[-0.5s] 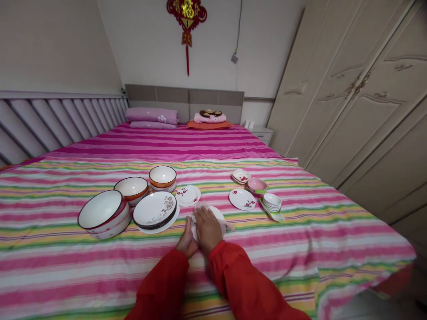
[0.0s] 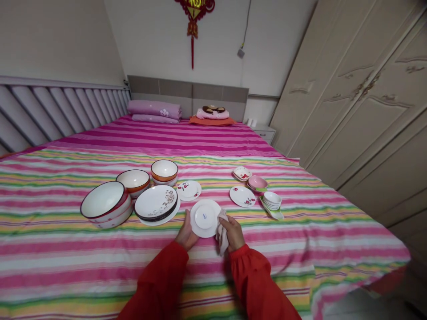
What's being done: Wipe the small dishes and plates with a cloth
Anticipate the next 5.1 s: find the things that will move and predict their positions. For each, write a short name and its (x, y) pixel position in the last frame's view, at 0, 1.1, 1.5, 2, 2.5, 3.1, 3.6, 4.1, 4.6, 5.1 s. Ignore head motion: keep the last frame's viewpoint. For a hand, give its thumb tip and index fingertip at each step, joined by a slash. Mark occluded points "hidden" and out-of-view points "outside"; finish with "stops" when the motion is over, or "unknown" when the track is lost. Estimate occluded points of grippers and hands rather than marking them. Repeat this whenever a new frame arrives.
pale pink cloth: (222, 236) (207, 205) (194, 221) (212, 213) (197, 214) (208, 229) (216, 250) (235, 226) (240, 219) (235, 227)
small white plate with red flowers: (206, 219) (203, 221) (206, 221) (205, 222) (206, 219) (204, 220) (205, 219) (230, 202) (243, 195) (243, 196)
left hand: (189, 210)/(205, 205) (191, 209)/(209, 206) (189, 210)/(204, 215) (192, 209)/(211, 207) (188, 209)/(204, 214) (189, 209)/(208, 208) (186, 209)/(205, 206) (187, 208)/(204, 204) (188, 208)/(205, 205) (190, 207)/(198, 202)
right hand: (219, 216)/(218, 216) (207, 225)/(203, 207) (197, 242)/(190, 225) (215, 220)/(214, 204) (198, 236)/(191, 219) (210, 246)/(201, 233) (212, 226)/(212, 235) (236, 204)/(235, 211) (242, 198)/(244, 205) (239, 210)/(236, 215)

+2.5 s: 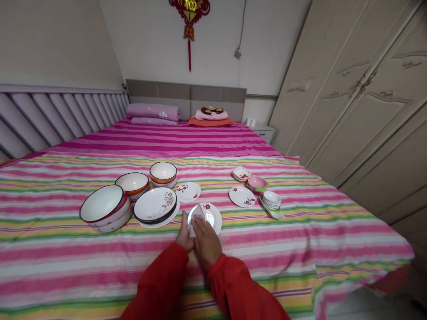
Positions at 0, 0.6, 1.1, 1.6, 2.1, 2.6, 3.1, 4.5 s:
pale pink cloth: (196, 216) (207, 230) (216, 251) (235, 226) (241, 219) (235, 228) stops
small white plate with red flowers: (206, 220) (204, 222) (204, 221) (230, 202) (243, 196) stops
small white plate with red flowers: (187, 191) (187, 191) (187, 191) (187, 191) (187, 191) (187, 191) (187, 192) (204, 220)
left hand: (187, 211)/(203, 216) (188, 211)/(208, 210) (186, 211)/(205, 207) (186, 210)/(204, 206) (187, 209)/(205, 206) (190, 209)/(198, 204) (187, 196)/(189, 195) (201, 225)/(202, 214)
right hand: (198, 238)/(191, 220) (210, 247)/(201, 235) (211, 227)/(212, 237) (236, 205)/(234, 211) (242, 198)/(244, 206) (239, 211)/(236, 215) (238, 211)/(235, 215) (238, 210)/(238, 213)

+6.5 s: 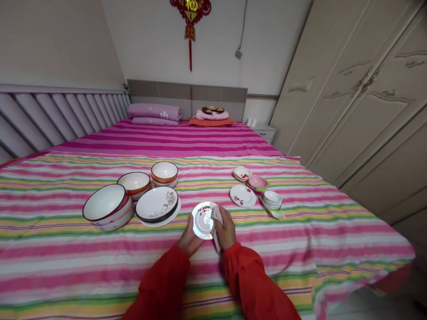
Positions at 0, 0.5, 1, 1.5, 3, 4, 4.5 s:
pale pink cloth: (216, 222) (222, 223) (220, 219) (213, 218) (229, 233) (198, 221) (219, 227)
left hand: (193, 213)/(207, 208) (198, 214)/(211, 209) (195, 213)/(208, 207) (197, 212)/(211, 208) (199, 215)/(207, 207) (203, 224)/(208, 214) (202, 223)/(202, 207)
right hand: (217, 218)/(218, 204) (220, 214)/(218, 208) (222, 225)/(220, 209) (213, 229)/(210, 216) (224, 212)/(224, 208) (198, 233)/(192, 219) (218, 224)/(217, 211)

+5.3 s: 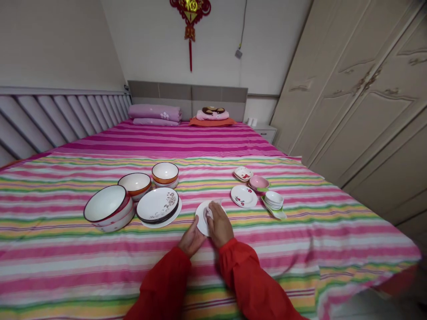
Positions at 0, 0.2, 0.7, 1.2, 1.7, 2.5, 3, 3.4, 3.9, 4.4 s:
pale pink cloth: (208, 216) (213, 223) (214, 220) (204, 215) (210, 233) (223, 232) (194, 247) (222, 207) (193, 227) (212, 229)
small white plate with red flowers: (209, 218) (210, 217) (209, 218) (211, 220) (207, 215) (211, 218) (204, 228) stops
left hand: (199, 215)/(207, 207) (199, 214)/(209, 208) (198, 214)/(208, 208) (198, 215)/(206, 208) (194, 214)/(205, 208) (197, 213)/(208, 207) (187, 213)/(208, 210) (190, 212)/(210, 210) (192, 214)/(204, 218) (194, 213)/(210, 213)
right hand: (209, 218)/(207, 205) (210, 233)/(207, 219) (213, 230)/(210, 214) (205, 215)/(201, 204) (211, 242)/(207, 225) (222, 212)/(222, 211) (198, 246)/(191, 238) (229, 208)/(228, 198) (194, 240)/(190, 223) (211, 239)/(208, 223)

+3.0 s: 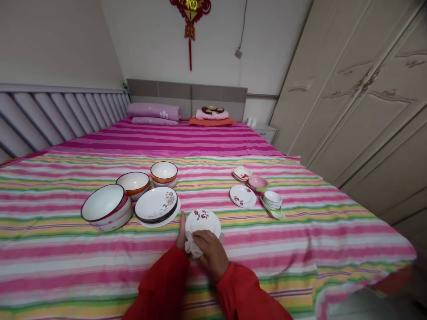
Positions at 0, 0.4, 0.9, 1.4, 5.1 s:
pale pink cloth: (193, 246) (221, 206) (191, 226) (211, 228) (238, 221)
small white plate with red flowers: (203, 228) (205, 227) (207, 226) (206, 227) (243, 195)
left hand: (186, 212)/(207, 210) (189, 212)/(209, 209) (190, 213)/(203, 217) (193, 212)/(209, 212) (160, 220)/(162, 228)
right hand: (197, 246)/(189, 238) (228, 207)/(227, 197) (192, 240)/(189, 222) (209, 238)/(207, 222) (242, 205)/(241, 212)

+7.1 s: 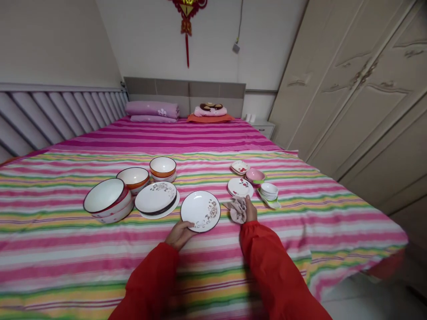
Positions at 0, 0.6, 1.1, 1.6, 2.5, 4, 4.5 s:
pale pink cloth: (237, 209) (200, 209) (184, 216) (210, 213) (209, 222) (202, 204) (186, 223)
left hand: (195, 225)/(194, 207) (194, 215)/(199, 206) (183, 209)/(198, 205) (187, 209)/(203, 206) stops
right hand: (246, 194)/(238, 197) (204, 213)/(206, 201) (190, 227)/(183, 212) (215, 225)/(208, 208) (217, 230)/(209, 213) (208, 213)/(202, 198) (194, 234)/(186, 218)

